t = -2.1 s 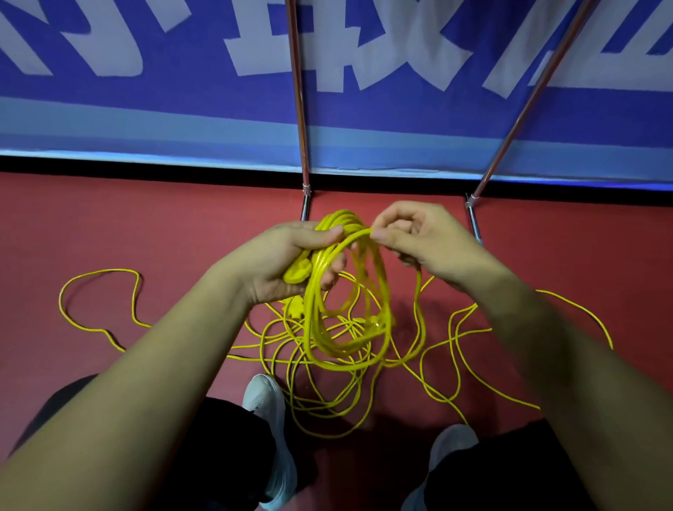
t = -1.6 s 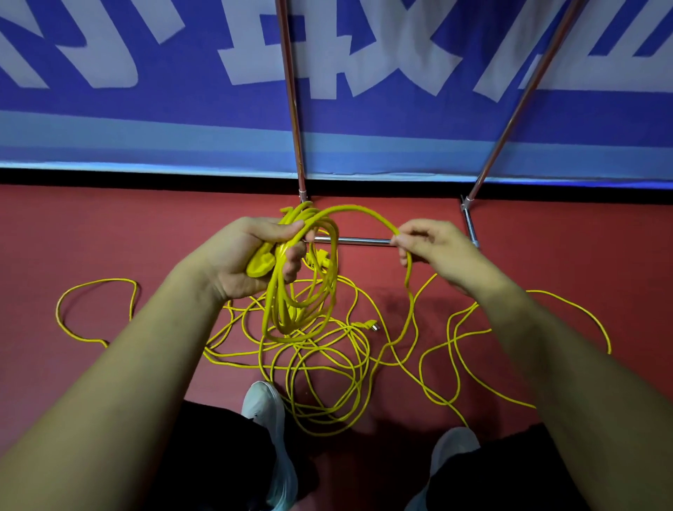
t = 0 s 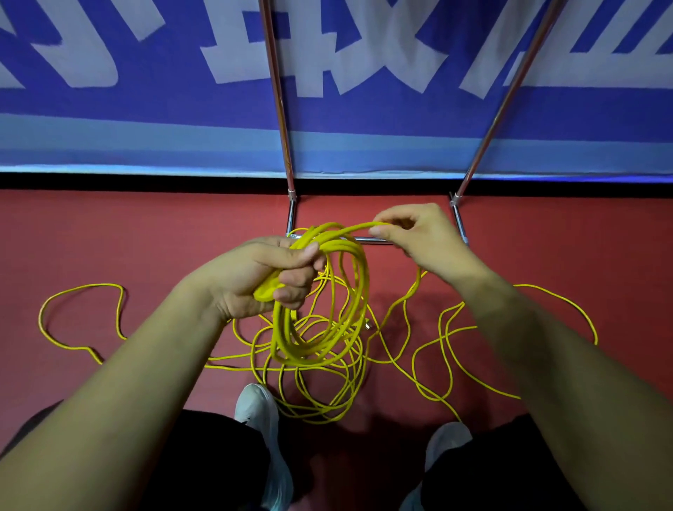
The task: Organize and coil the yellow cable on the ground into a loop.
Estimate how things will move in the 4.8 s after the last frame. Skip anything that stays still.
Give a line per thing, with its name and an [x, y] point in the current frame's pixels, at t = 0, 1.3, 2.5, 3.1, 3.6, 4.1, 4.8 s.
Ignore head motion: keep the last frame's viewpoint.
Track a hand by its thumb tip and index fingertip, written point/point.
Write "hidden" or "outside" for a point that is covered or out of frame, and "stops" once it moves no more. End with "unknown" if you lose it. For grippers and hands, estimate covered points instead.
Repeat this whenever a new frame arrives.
yellow extension cable: [321, 295] [284, 285] [279, 281] [288, 281] [308, 308] [290, 299] [285, 269]
left hand: [312, 252]/[313, 255] [280, 231]/[280, 245] [295, 237]/[294, 246] [292, 229]/[291, 238] [322, 256]/[324, 270] [309, 240]/[310, 260] [273, 199]/[276, 216]
right hand: [373, 228]/[373, 227] [396, 257]/[392, 259] [370, 235]/[372, 235] [372, 260]/[375, 263] [334, 245]/[337, 247] [362, 242]/[357, 248] [385, 270]/[393, 274]

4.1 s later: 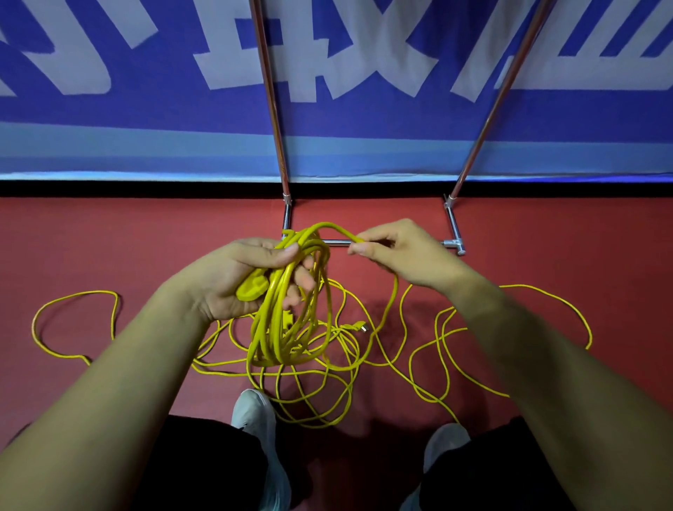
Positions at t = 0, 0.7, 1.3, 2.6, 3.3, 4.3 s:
yellow extension cable: [284, 303] [278, 273] [267, 274] [286, 305] [284, 292] [302, 286]
left hand: [301, 245]/[303, 264] [264, 204]/[268, 221] [253, 196]/[255, 211] [305, 250]/[302, 261] [283, 241]/[293, 249] [326, 257]/[332, 257]
right hand: [355, 245]/[350, 251] [379, 273]/[387, 276] [385, 269]/[380, 272] [334, 256]/[332, 258] [375, 237]/[370, 236] [348, 236]/[342, 239]

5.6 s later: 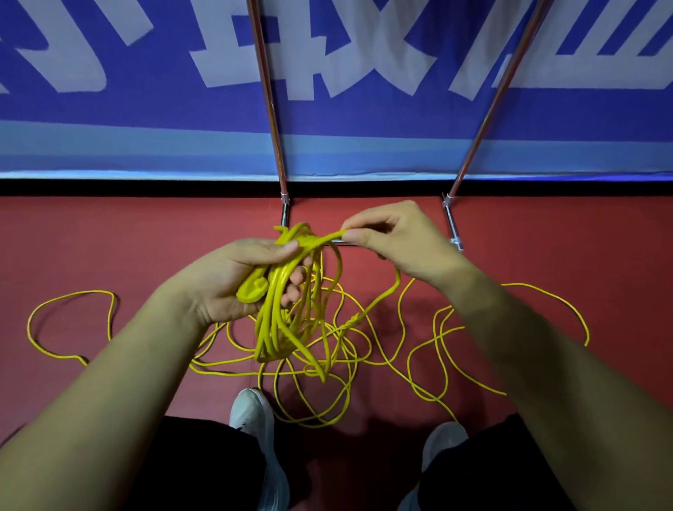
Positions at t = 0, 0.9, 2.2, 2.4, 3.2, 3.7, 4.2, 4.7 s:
yellow extension cable: [284, 303] [307, 294] [277, 287] [297, 295] [293, 297] [288, 297] [301, 284] [291, 291]
left hand: [293, 245]/[298, 260] [304, 242]/[302, 253] [306, 244]/[295, 252] [328, 264]/[337, 272] [310, 259]/[319, 269] [304, 248]/[309, 261] [297, 236]/[291, 240] [279, 238]/[293, 250]
right hand: [346, 235]/[338, 231] [362, 239]/[364, 249] [351, 311]/[337, 317] [334, 272]/[318, 273] [333, 248]/[329, 253] [362, 235]/[359, 240] [367, 283]/[378, 288] [370, 236]/[360, 240]

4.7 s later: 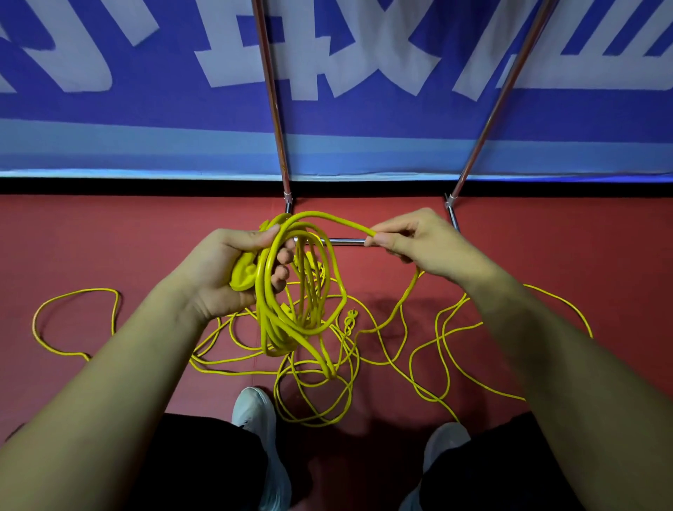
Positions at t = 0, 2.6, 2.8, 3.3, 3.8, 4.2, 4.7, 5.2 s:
yellow extension cable: [294, 290] [334, 313] [339, 299] [347, 301] [349, 301] [338, 297] [319, 275] [309, 272]
left hand: [284, 237]/[297, 249] [320, 276]/[315, 275] [306, 269]/[305, 265] [304, 287]/[304, 273] [342, 298]/[339, 284] [331, 267]/[312, 272] [306, 230]/[298, 244] [285, 221]/[276, 235]
right hand: [374, 236]/[363, 240] [355, 275]/[357, 270] [382, 255]/[387, 250] [373, 258]/[380, 258] [377, 258]/[378, 254] [380, 252]/[382, 248] [371, 249]/[367, 213] [379, 242]/[385, 251]

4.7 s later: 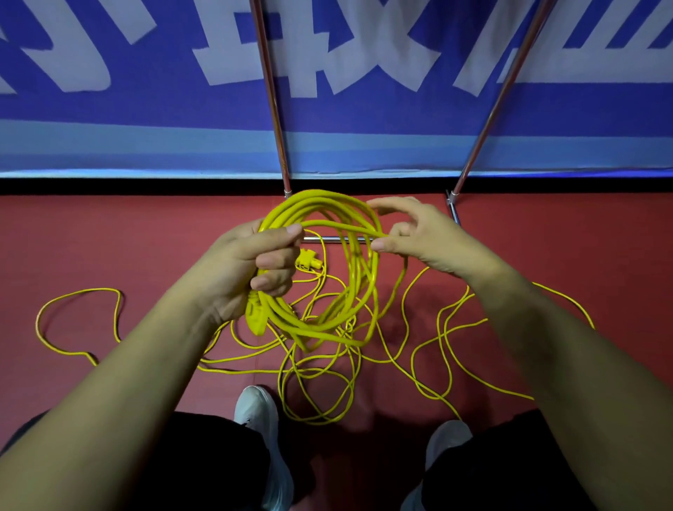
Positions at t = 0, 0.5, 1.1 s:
yellow extension cable: [318, 274] [308, 271] [261, 271]
left hand: [303, 228]/[296, 243] [283, 219]/[274, 234] [287, 232]/[285, 244]
right hand: [371, 247]/[366, 211] [379, 240]/[385, 249] [350, 293]/[355, 300]

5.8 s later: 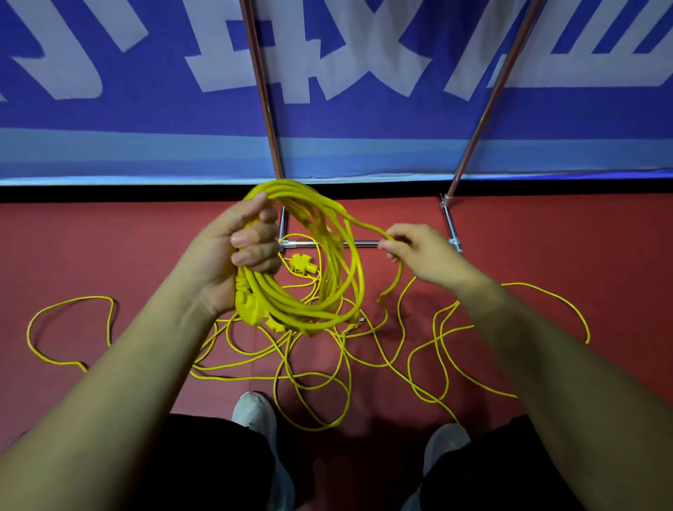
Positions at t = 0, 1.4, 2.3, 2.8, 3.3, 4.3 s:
yellow extension cable: [310, 263] [289, 280] [325, 290] [298, 290] [314, 310] [321, 310]
left hand: [271, 196]/[269, 218] [300, 233]/[298, 257] [315, 231]/[313, 248] [295, 232]/[301, 252] [328, 260]/[322, 272] [324, 273]/[312, 278]
right hand: [382, 245]/[384, 252] [383, 232]/[387, 232] [354, 249]/[364, 258] [371, 230]/[365, 233] [335, 250]/[336, 254] [339, 267]/[329, 225]

